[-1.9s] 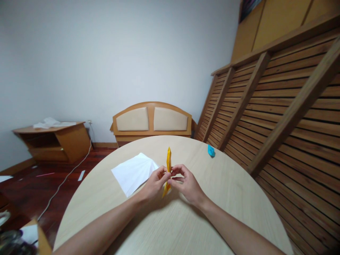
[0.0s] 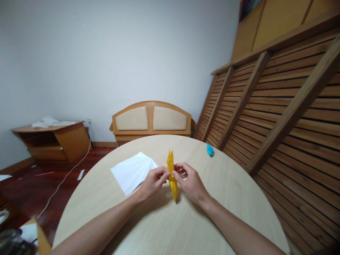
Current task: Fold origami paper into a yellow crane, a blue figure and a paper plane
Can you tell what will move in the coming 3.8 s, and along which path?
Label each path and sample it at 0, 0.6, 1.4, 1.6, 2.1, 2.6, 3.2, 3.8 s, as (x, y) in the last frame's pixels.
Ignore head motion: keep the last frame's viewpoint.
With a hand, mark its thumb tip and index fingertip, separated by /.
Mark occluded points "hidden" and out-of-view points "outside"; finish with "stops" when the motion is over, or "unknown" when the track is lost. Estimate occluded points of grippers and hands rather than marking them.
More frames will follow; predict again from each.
left hand: (171, 173)/(172, 178) (168, 167)/(165, 167) (172, 173)/(172, 169) (168, 167)/(166, 172) (166, 167)/(165, 169) (165, 166)/(166, 166) (169, 168)/(168, 168) (159, 161)/(163, 162)
right hand: (173, 171)/(173, 169) (182, 162)/(183, 165) (181, 165)/(181, 161) (181, 164)/(178, 163) (177, 179)/(166, 172) (179, 174)/(171, 171) (177, 174)/(175, 173) (177, 175)/(179, 176)

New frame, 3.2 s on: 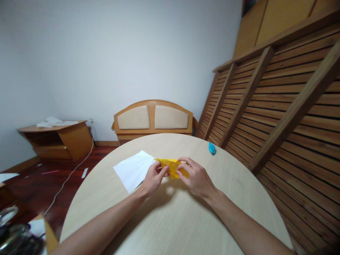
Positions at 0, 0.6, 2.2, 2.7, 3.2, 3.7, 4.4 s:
yellow origami paper: (173, 168) (174, 170) (139, 153) (136, 165) (134, 170) stops
blue origami paper: (212, 148) (212, 148) hidden (212, 148) (212, 148) (179, 150) (167, 173)
left hand: (170, 166)/(170, 166) (161, 159)/(164, 160) (128, 156)/(127, 153) (123, 163)/(120, 157) (124, 159)/(115, 158) (167, 161)/(157, 153) (169, 169)/(168, 166)
right hand: (179, 171)/(177, 170) (179, 172)/(181, 173) (202, 146)/(202, 140) (212, 153)/(213, 150) (209, 154)/(210, 151) (188, 154)/(185, 153) (175, 176)/(173, 174)

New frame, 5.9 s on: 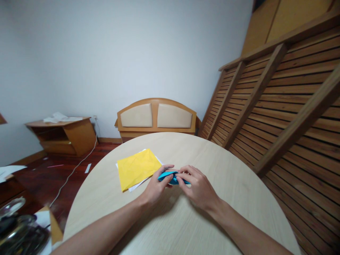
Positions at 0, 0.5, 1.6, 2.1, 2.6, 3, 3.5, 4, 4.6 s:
blue origami paper: (173, 178) (174, 178) (180, 177) (171, 170) (171, 169) (171, 169) (171, 169) (170, 170) (174, 187)
left hand: (175, 173)/(174, 167) (175, 173)/(174, 167) (177, 178)/(177, 175) (171, 169)/(169, 174) (170, 168)/(169, 174) (169, 169)/(170, 174) (169, 170)/(169, 175) (169, 170)/(170, 177) (175, 178)/(171, 162)
right hand: (179, 178)/(174, 178) (178, 179)/(174, 177) (187, 165)/(184, 165) (175, 182)/(175, 181) (175, 181)/(172, 179) (175, 182)/(172, 177) (175, 182)/(171, 181) (177, 178)/(176, 178) (184, 189)/(180, 188)

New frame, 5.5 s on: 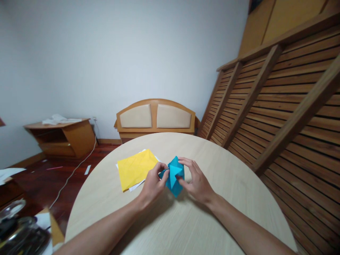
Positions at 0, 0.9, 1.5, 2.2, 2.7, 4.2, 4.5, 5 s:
yellow origami paper: (137, 169) (137, 169) (137, 169) (137, 169) (137, 169) (137, 169) (127, 166) (113, 163)
blue origami paper: (174, 175) (179, 179) (178, 167) (174, 174) (183, 169) (145, 151) (140, 167) (131, 156)
left hand: (169, 170)/(168, 172) (171, 171)/(170, 176) (174, 176)/(175, 175) (165, 165)/(166, 171) (168, 167)/(169, 176) unknown
right hand: (180, 177)/(178, 163) (183, 169)/(185, 170) (176, 176)/(175, 177) (189, 166)/(187, 166) (194, 157)/(194, 154) (167, 153)/(163, 154) (163, 165)/(155, 164) (189, 165)/(181, 158)

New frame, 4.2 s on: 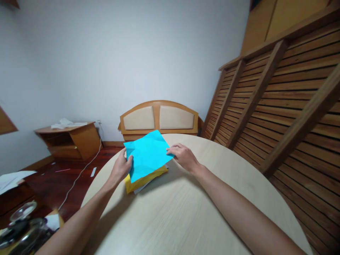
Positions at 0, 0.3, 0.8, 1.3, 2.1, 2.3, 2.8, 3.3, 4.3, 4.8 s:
yellow origami paper: (144, 181) (133, 175) (118, 166) (132, 158) stops
blue origami paper: (148, 154) (144, 169) (135, 158) (132, 156) (132, 156) (132, 156) (132, 156) (131, 156) (183, 174) (186, 177)
right hand: (170, 155)/(166, 156) (166, 167)/(159, 166) (194, 167)/(185, 160) (183, 170)/(186, 161) unknown

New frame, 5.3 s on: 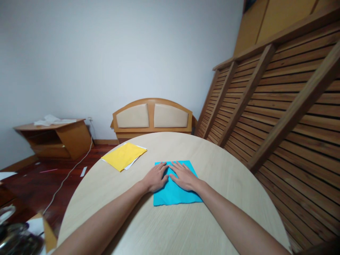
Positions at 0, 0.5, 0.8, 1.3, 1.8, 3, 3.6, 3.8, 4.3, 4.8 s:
blue origami paper: (176, 183) (178, 182) (175, 181) (177, 178) (172, 175) (176, 169) (177, 168) (176, 167) (177, 169) (180, 173)
right hand: (169, 175)/(168, 166) (177, 173)/(177, 163) (171, 187)/(170, 170) (179, 179)/(179, 166) (178, 200)/(172, 175) (188, 183)/(184, 173) (192, 170)/(194, 174) (191, 168)/(193, 170) (188, 167)/(187, 158) (170, 181)/(169, 170)

